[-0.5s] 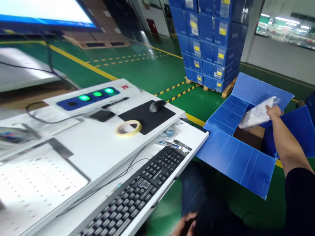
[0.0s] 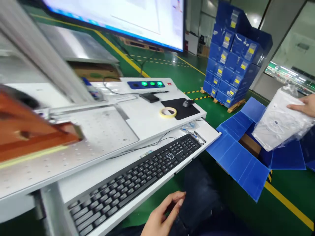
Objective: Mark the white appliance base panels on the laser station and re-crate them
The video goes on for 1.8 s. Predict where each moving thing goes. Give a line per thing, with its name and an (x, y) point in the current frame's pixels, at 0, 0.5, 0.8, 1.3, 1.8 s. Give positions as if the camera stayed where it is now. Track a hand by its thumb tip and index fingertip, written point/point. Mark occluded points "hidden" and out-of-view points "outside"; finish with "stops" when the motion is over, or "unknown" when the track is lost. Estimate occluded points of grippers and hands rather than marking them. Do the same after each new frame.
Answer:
white plastic appliance base panel: (281, 120) (221, 141) (200, 163) (202, 172) (207, 160)
clear plastic bag: (283, 120) (231, 140) (212, 160) (210, 170) (210, 163)
left hand: (183, 200)/(186, 195) (161, 206)/(163, 188) (165, 215)/(168, 196) (179, 186)/(175, 164) (191, 182)/(186, 167)
right hand: (288, 107)/(297, 108) (234, 134)/(244, 130) (198, 168)/(228, 149) (196, 169)/(219, 154) (218, 147)/(213, 130)

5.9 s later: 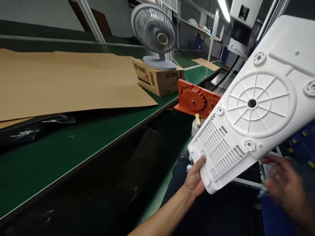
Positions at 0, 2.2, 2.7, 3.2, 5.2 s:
white plastic appliance base panel: (253, 111) hidden (209, 163) (199, 133) (200, 102)
clear plastic bag: hidden hidden hidden (227, 151) (235, 148)

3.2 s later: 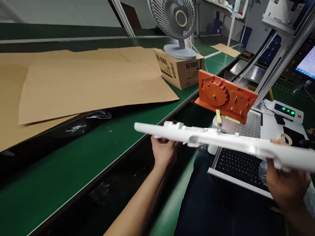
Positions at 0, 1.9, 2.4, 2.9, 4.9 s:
white plastic appliance base panel: (226, 140) (223, 95) stops
clear plastic bag: (266, 174) (262, 154) outside outside outside
left hand: (180, 130)/(166, 127) (199, 91)/(190, 83) (220, 137)/(221, 133) (259, 185)/(256, 172) unknown
right hand: (268, 154)/(279, 143) (251, 113)/(256, 115) outside outside outside/(267, 220)

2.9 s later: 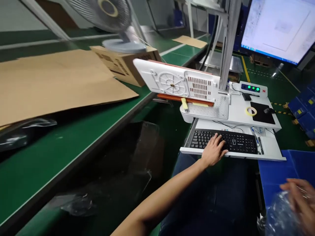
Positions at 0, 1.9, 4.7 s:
clear plastic bag: (283, 215) (226, 181) (211, 99)
right hand: (290, 187)/(288, 183) (221, 193)/(225, 168) (208, 96)/(216, 89)

